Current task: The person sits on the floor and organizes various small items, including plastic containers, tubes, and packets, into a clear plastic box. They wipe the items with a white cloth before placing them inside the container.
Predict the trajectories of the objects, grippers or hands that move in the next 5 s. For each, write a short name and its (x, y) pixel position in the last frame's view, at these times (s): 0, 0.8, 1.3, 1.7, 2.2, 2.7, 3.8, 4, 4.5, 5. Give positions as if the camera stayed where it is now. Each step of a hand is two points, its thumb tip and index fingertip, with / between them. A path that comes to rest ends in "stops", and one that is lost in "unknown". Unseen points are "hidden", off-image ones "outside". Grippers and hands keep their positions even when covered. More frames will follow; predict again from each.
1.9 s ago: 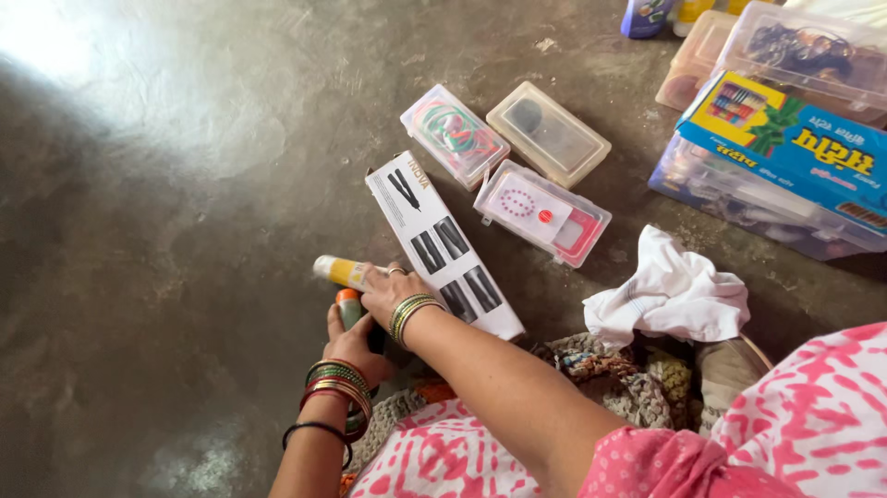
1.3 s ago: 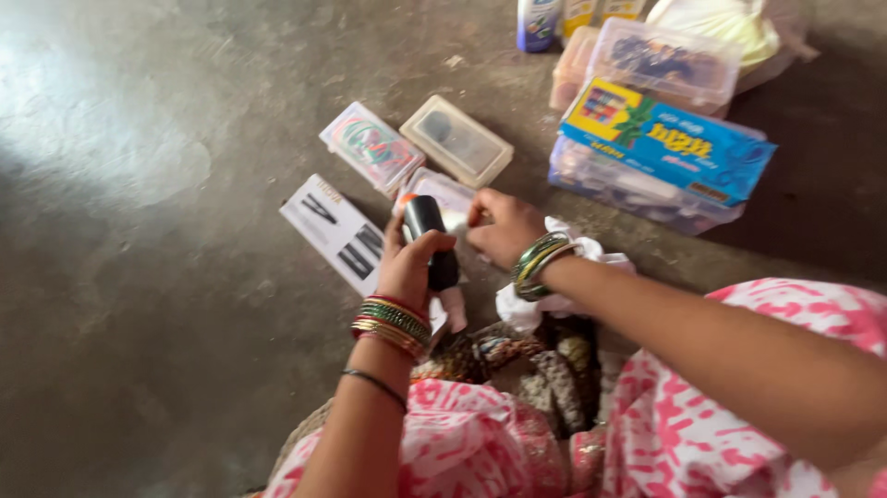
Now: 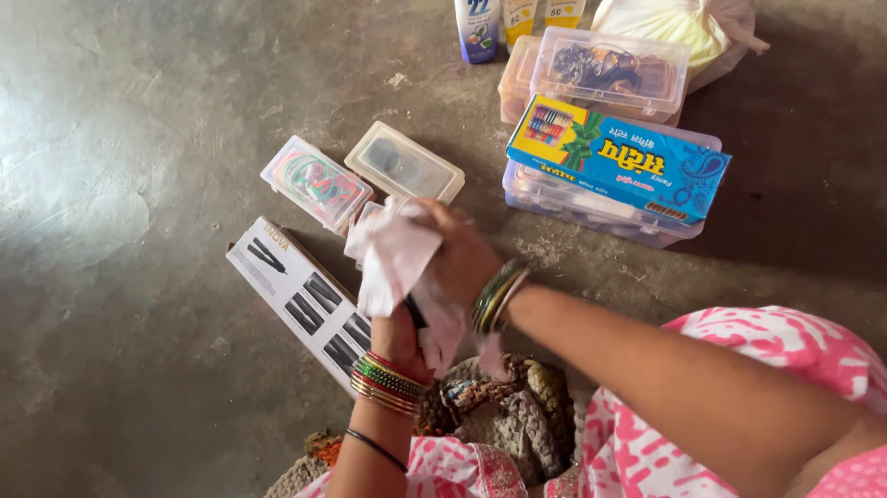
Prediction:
black spray bottle: hidden (438, 292) (377, 243) (340, 247) (320, 254) (367, 230) (454, 92) (457, 78) stops
aloe tube with orange cap: hidden (388, 267) (387, 247) (386, 230) (386, 230) (386, 230) (386, 230) (386, 230) (376, 287) (373, 272)
white cloth: (399, 263) (434, 211) (387, 309) (364, 303) (405, 332) (532, 277) (532, 277) (532, 277) (493, 286) (367, 299)
left hand: (392, 261)/(425, 252) (407, 268)/(438, 251) (365, 268)/(407, 249) (337, 267)/(371, 249) (294, 264)/(337, 244) (354, 262)/(354, 246) (407, 266)/(393, 234) (393, 270)/(374, 243) (408, 285)/(383, 268) (390, 279)/(390, 240)
right hand: (419, 252)/(412, 206) (439, 221)/(432, 182) (398, 309)/(382, 261) (400, 304)/(368, 256) (391, 297)/(371, 265) (385, 241)/(398, 216) (466, 87)/(442, 58) (446, 152)/(430, 109) (482, 275)/(458, 224) (377, 314)/(359, 256)

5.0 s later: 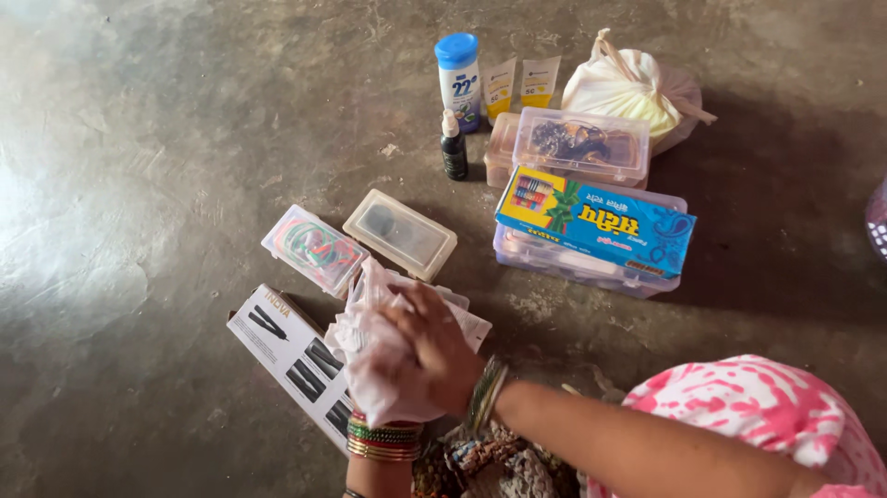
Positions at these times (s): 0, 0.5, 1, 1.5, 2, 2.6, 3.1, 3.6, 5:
aloe tube with orange cap: (393, 331) (394, 321) (368, 289) (396, 316) (419, 311) (391, 299) (354, 323) (424, 232) (469, 167)
white cloth: (377, 349) (425, 256) (386, 346) (401, 292) (421, 257) (389, 308) (379, 367) (444, 194) (449, 194)
left hand: (397, 328)/(395, 289) (375, 321)/(362, 293) (349, 321)/(330, 293) (340, 319)/(370, 283) (406, 309)/(391, 274) (356, 314)/(385, 292) (325, 318)/(361, 291) (391, 311)/(378, 285) (437, 242)/(404, 212)
right hand: (387, 364)/(370, 308) (419, 282)/(439, 244) (389, 325)/(391, 289) (387, 328)/(382, 294) (423, 262)/(414, 243) (389, 339)/(375, 308) (383, 399)/(372, 371) (437, 204)/(449, 198) (446, 215)/(446, 193)

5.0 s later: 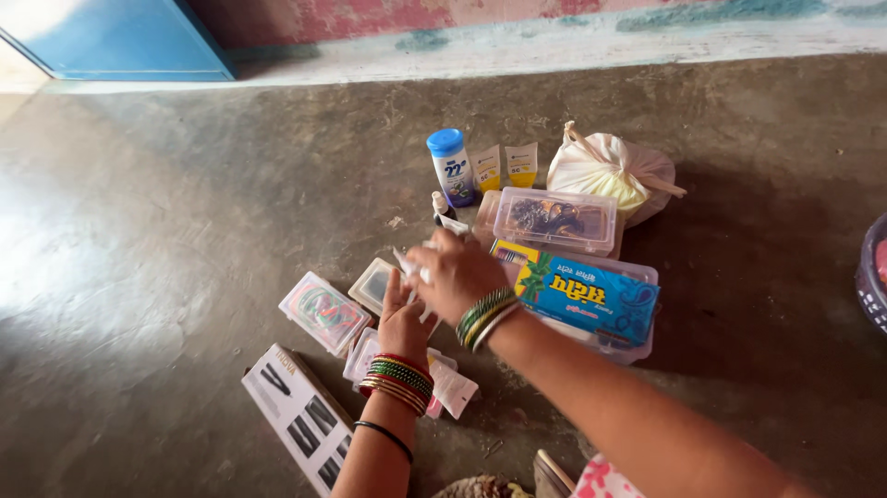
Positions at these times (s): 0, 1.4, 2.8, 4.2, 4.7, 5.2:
aloe tube with orange cap: (446, 235) (474, 223) stops
white cloth: (417, 264) (399, 354) (374, 370) (394, 343) (366, 373) (456, 346)
clear hinged plastic bindi box: (388, 367) (387, 334) (368, 355) (340, 359) (325, 390) (367, 382)
bunch of red-dotted bindi packets: hidden (383, 330) hidden (356, 364) (376, 379) (394, 392)
left hand: (420, 303)/(395, 273) (352, 365)/(371, 352) (376, 378)/(383, 362) (321, 372)/(350, 354) (328, 365)/(362, 347) (363, 380)/(375, 376)
right hand: (414, 283)/(416, 263) (398, 355)/(403, 328) (376, 416)/(357, 373) (402, 369)/(393, 355) (368, 401)/(362, 370) (443, 357)/(465, 341)

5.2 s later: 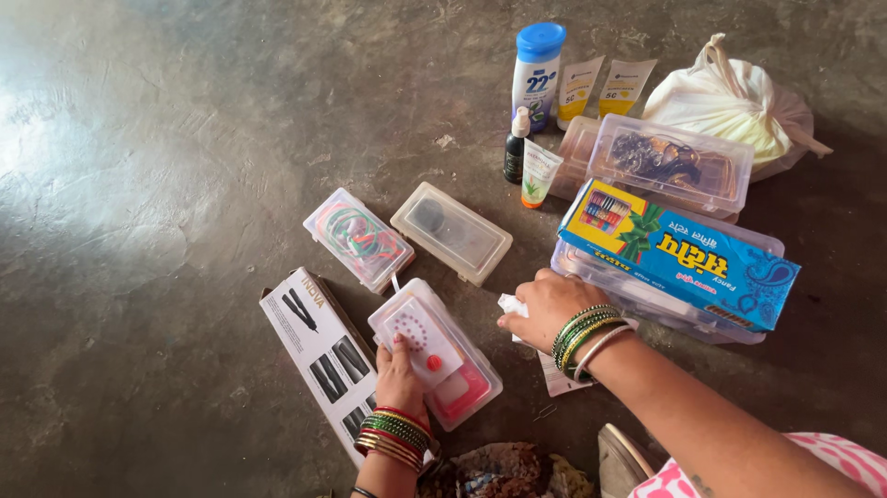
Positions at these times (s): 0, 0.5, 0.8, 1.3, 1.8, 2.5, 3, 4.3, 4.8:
white and yellow sunscreen tube: (559, 367) (559, 367) (544, 371) (401, 331) (432, 331) (418, 340) (444, 311) (455, 134) (472, 134)
white cloth: (514, 311) (556, 307) (531, 337) (428, 370) (411, 369) (408, 395) (502, 331) (537, 98) (546, 252)
left hand: (394, 337)/(403, 331) (423, 345)/(376, 330) (481, 358)/(454, 325) (388, 324)/(428, 300) (425, 337)/(460, 320) (369, 325)/(415, 291) (354, 322)/(424, 280) (399, 135)/(431, 136) (357, 298)/(378, 279)
right hand: (501, 323)/(522, 306) (552, 289)/(551, 279) (518, 360)/(523, 293) (405, 436)/(395, 373) (423, 416)/(401, 396) (414, 431)/(400, 399) (455, 319)/(456, 289) (459, 119)/(468, 100) (466, 264)/(468, 252)

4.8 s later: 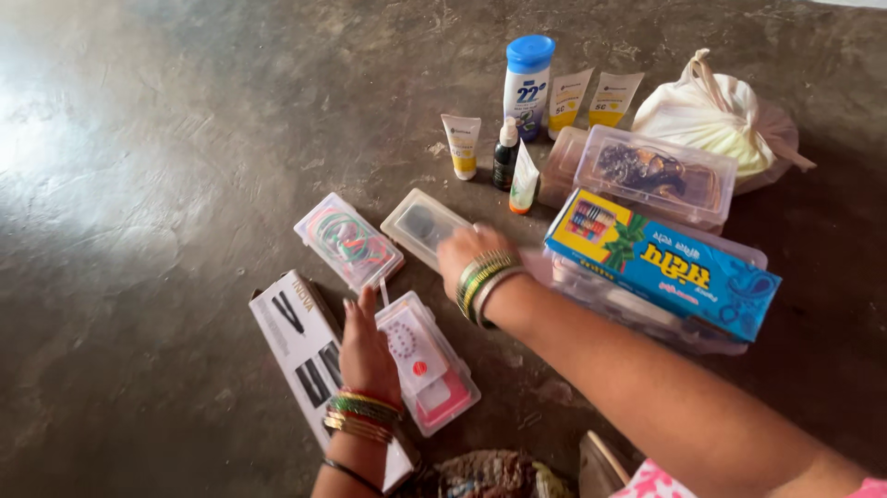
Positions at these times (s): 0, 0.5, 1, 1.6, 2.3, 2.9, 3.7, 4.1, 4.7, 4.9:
white cloth: (532, 266) (494, 412) (506, 397) (597, 374) (567, 389) (516, 363) (535, 396) (538, 431) (545, 396) (538, 386)
clear hinged plastic bindi box: (423, 364) (433, 373) (442, 362) (462, 350) (481, 320) (479, 296) (471, 346) (457, 346) (450, 339) (452, 340)
bunch of red-dotted bindi packets: (416, 358) (428, 362) (438, 352) (447, 344) (466, 321) (469, 305) (466, 391) (461, 378) (468, 368) (465, 367)
left hand: (349, 303)/(371, 286) (413, 383)/(410, 349) (433, 388)/(420, 374) (427, 370)/(433, 339) (487, 404)/(502, 378) (452, 391)/(471, 326) (458, 392)/(420, 341) (452, 375)/(403, 329) (446, 391)/(433, 346) (445, 385)/(426, 337)
right hand: (455, 275)/(457, 264) (466, 383)/(469, 349) (474, 370)/(474, 343) (489, 410)/(507, 325) (463, 381)/(484, 362) (523, 310)/(512, 264) (512, 348)/(505, 315) (507, 386)/(507, 356) (515, 354)/(529, 343) (494, 342)/(519, 321)

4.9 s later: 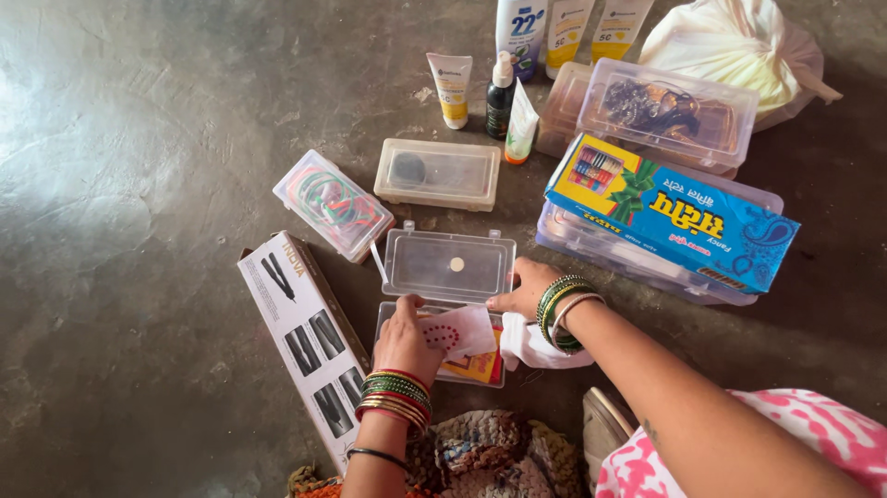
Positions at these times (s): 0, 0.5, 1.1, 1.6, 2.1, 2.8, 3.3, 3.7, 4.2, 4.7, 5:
white cloth: (536, 346) (524, 320) (533, 320) (526, 319) (525, 305) (564, 334) (465, 291) (475, 310) (441, 298) (447, 224) (407, 255)
clear hinged plastic bindi box: (446, 304) (454, 259) (449, 274) (434, 284) (452, 252) (450, 319) (404, 252) (400, 275) (413, 269) (414, 271) (450, 269)
bunch of red-dotted bindi packets: (460, 340) (441, 383) (436, 433) (436, 433) (436, 433) (436, 433) hidden hidden hidden hidden hidden
purple patterned bindi packet: hidden (438, 298) (438, 298) (456, 321) (445, 367) (442, 396) stops
left hand: (442, 351)/(419, 303) (424, 368)/(424, 350) (427, 310)/(390, 290) (454, 328)/(404, 300) (446, 368)/(420, 316) (377, 296)/(402, 297) (346, 281)/(381, 276) (335, 293)/(379, 294) (336, 299)/(369, 288) (366, 301)/(385, 278) (356, 299)/(377, 281)
right hand: (490, 304)/(515, 280) (509, 266)/(517, 261) (510, 264)/(516, 259) (495, 272)/(500, 269) (510, 248)/(513, 246) (506, 293)/(506, 291) (430, 345)/(413, 318) (418, 359)/(411, 351) (447, 354)/(434, 320) (458, 276)/(427, 240) (434, 313)/(406, 283)

